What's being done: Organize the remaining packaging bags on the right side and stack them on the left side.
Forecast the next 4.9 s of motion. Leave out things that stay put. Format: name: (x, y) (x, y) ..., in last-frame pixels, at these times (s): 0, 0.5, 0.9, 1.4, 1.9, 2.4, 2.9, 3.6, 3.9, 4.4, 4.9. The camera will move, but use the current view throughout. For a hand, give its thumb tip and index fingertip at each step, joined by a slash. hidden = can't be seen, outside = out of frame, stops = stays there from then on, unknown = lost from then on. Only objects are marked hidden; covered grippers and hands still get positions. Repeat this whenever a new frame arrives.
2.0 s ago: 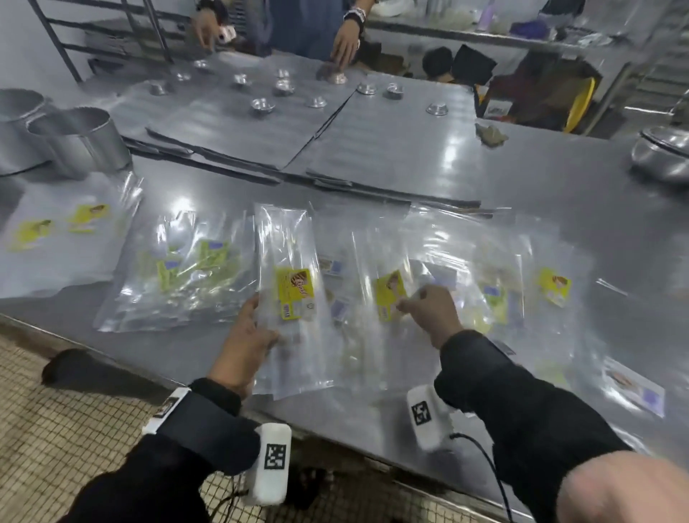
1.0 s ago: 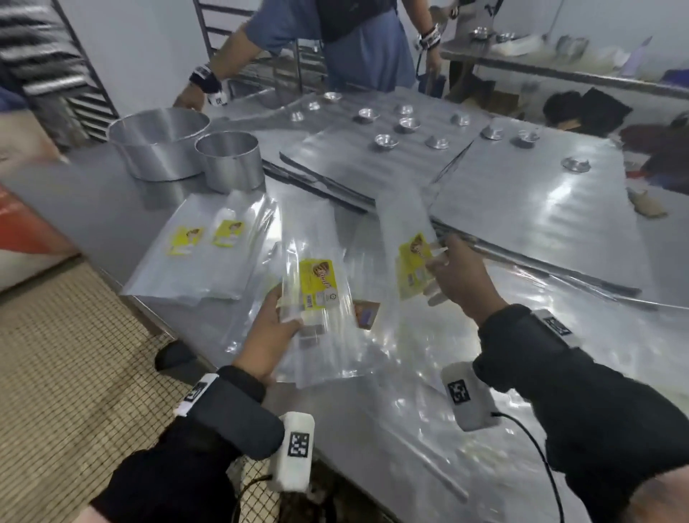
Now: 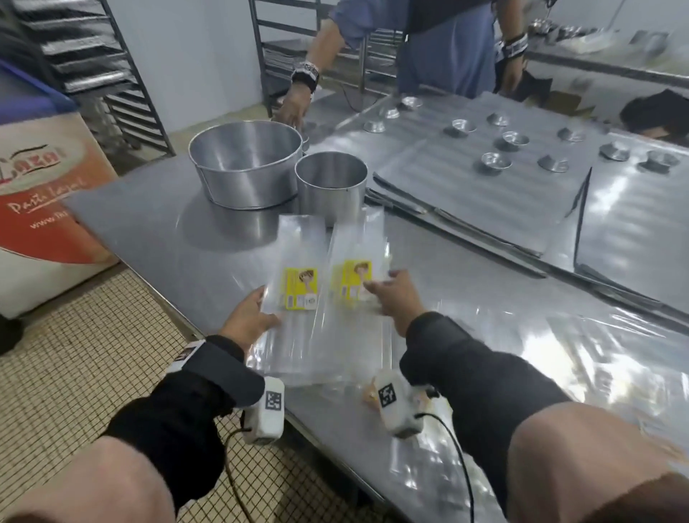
clear bag with orange label: (398, 394) (398, 394) (398, 394) (398, 387) (529, 386) outside outside outside outside outside outside
left hand: (286, 324)/(281, 296) (300, 301)/(268, 276) (427, 490)/(421, 380) (458, 457)/(444, 398) (602, 430)/(555, 373) outside outside outside outside outside outside
right hand: (366, 281)/(384, 271) (383, 300)/(397, 279) (456, 367)/(465, 338) (481, 369)/(493, 368) (588, 384)/(581, 356) outside outside unknown

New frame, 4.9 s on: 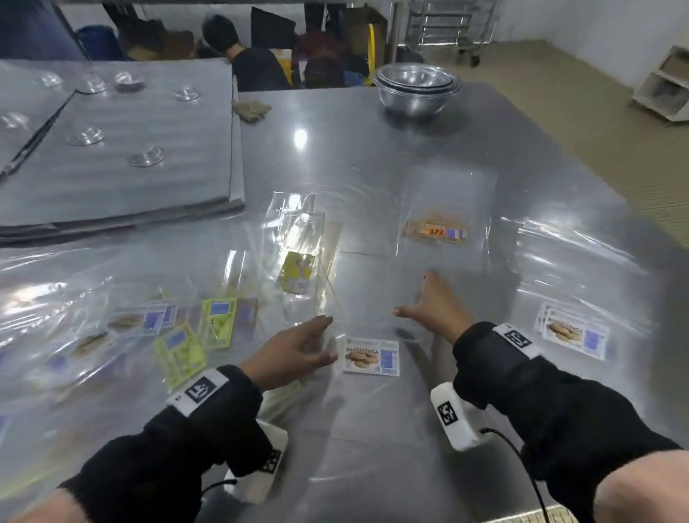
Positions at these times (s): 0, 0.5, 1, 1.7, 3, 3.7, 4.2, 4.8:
clear bag with white bread label: (371, 356) (366, 360) (483, 322) (543, 309) hidden hidden hidden hidden
bunch of clear bags with white bread labels: (138, 320) (138, 320) (138, 320) (138, 320) (138, 320) (138, 320) (132, 333) (126, 347)
left hand: (338, 354)/(333, 313) (336, 362)/(341, 327) (350, 325)/(338, 283) (351, 326)/(335, 285) (183, 392)/(152, 339) (128, 419)/(127, 359) (59, 451)/(129, 395) (71, 453)/(111, 404)
right hand: (389, 310)/(419, 278) (399, 327)/(414, 294) (532, 283)/(517, 241) (574, 279)/(594, 244) (243, 337)/(261, 300) (250, 342)/(252, 332) (118, 351)/(76, 322) (124, 365)/(89, 351)

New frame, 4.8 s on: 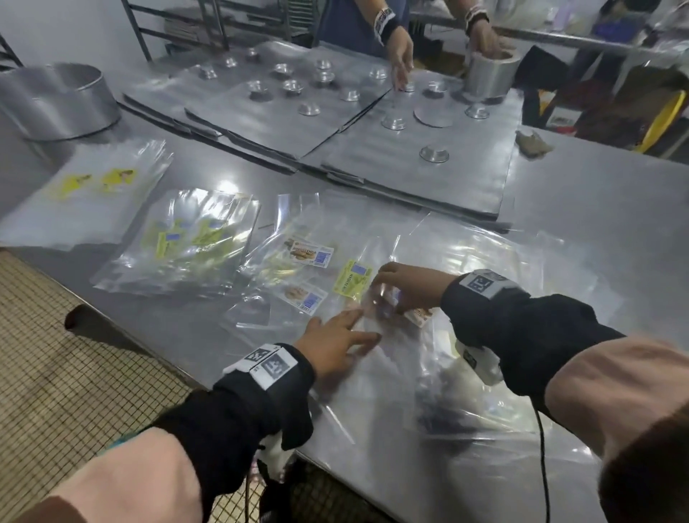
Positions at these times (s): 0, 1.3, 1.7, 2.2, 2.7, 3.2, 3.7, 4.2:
bunch of clear bags with white bread labels: (388, 295) (436, 276) (406, 294) (393, 291) (404, 291) (388, 289) (394, 274) (363, 218)
left hand: (354, 351)/(381, 334) (299, 284)/(291, 269) (311, 252)/(305, 258) (384, 292)/(387, 277) (319, 275)/(311, 262) (384, 281)/(382, 280) (358, 249)/(344, 244) (339, 218)/(340, 191)
right hand: (392, 310)/(371, 284) (437, 256)/(446, 244) (426, 279)/(439, 270) (413, 274)/(421, 267) (430, 279)/(434, 273) (422, 267)/(411, 268) (425, 283)/(423, 265) (432, 219)/(432, 220)

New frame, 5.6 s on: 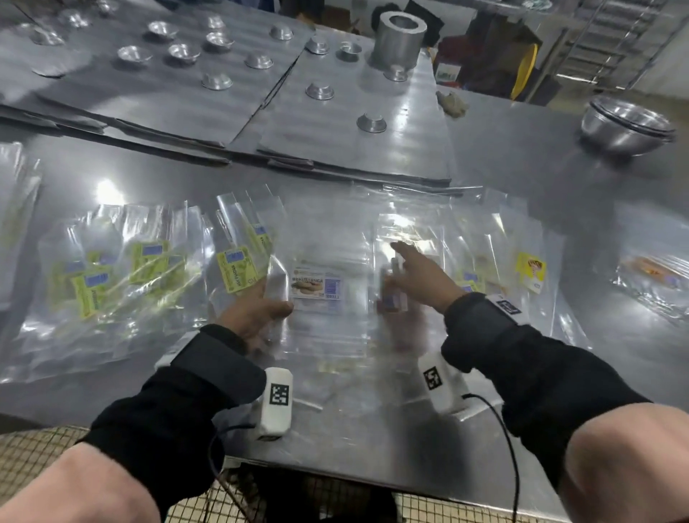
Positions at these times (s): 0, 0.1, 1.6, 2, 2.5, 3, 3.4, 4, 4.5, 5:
bunch of clear bags with white bread labels: (318, 291) (317, 291) (412, 253) outside outside outside outside outside hidden hidden
clear bag with green label: hidden hidden hidden hidden hidden hidden (466, 301) (466, 301) (445, 296) (293, 300)
left hand: (294, 307)/(287, 278) (294, 307)/(286, 278) (413, 265)/(400, 213) outside outside outside (622, 348)/(599, 306) (449, 326)/(426, 301) (444, 271)/(439, 286) (292, 312)/(297, 284)
right hand: (381, 279)/(390, 243) (390, 291)/(400, 254) (448, 263)/(445, 263) outside outside outside (675, 373)/outside (460, 328)/(465, 286) (437, 307)/(437, 278) (350, 277)/(382, 260)

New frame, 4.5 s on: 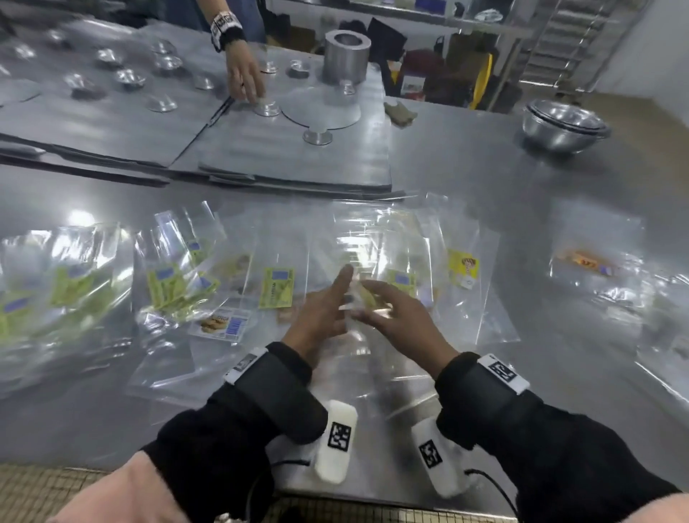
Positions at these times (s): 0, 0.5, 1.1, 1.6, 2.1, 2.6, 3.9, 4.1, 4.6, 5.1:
clear bag with green label: (368, 299) (214, 313) (223, 317) (216, 299) (112, 296) (24, 297) (37, 302) stops
clear bag with green label: (278, 288) (278, 289) (313, 246) (273, 201) (185, 270) (188, 276) (106, 276) (116, 273) stops
clear bag with white bread label: (221, 325) (221, 325) (221, 325) (221, 325) (221, 325) (221, 325) (221, 325) (221, 325) (221, 325) (258, 296)
left hand: (356, 274)/(360, 289) (212, 324)/(214, 296) (202, 319)/(216, 299) (196, 294)/(206, 280) (95, 319)/(79, 297) outside (15, 310)/outside (14, 307)/outside (147, 305)/(151, 287) (226, 321)/(201, 290)
right hand: (354, 310)/(357, 281) (277, 286)/(314, 267) (324, 241)/(324, 233) (292, 195)/(298, 176) (178, 257)/(197, 246) (185, 265)/(201, 249) (97, 260)/(138, 239) (114, 265)/(149, 234) (238, 345)/(230, 282) (281, 303)/(277, 272)

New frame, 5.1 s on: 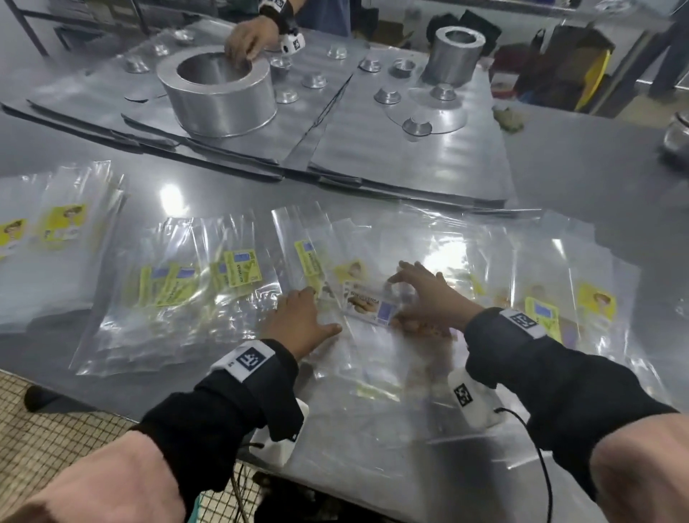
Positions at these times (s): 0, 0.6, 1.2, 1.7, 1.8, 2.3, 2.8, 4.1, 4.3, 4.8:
clear bag with white bread label: (368, 306) (337, 267) (328, 268) (333, 254) (343, 256) (328, 239) (326, 241) (294, 298) (282, 300) (299, 300)
clear bag with orange label: (419, 326) (419, 326) (430, 319) (423, 302) (425, 299) (420, 295) hidden (481, 263) stops
clear bag with white bread label: hidden hidden hidden (370, 297) (370, 297) (370, 297) (370, 297) (367, 292) (364, 295) (349, 265)
left hand: (339, 328)/(314, 292) (311, 285)/(309, 271) (307, 281)/(300, 264) (307, 267)/(308, 250) (321, 267)/(320, 250) (306, 257)/(305, 239) (303, 258)/(301, 240) (273, 307)/(272, 287) (262, 305)/(261, 288) (274, 295)/(281, 285)
right hand: (391, 317)/(387, 283) (424, 316)/(428, 265) (425, 335)/(433, 275) (434, 308)/(468, 265) (437, 304)/(455, 262) (416, 309)/(423, 275) (476, 290)/(484, 273) (365, 324)/(370, 274) (369, 313)/(365, 285) (357, 279)/(354, 268)

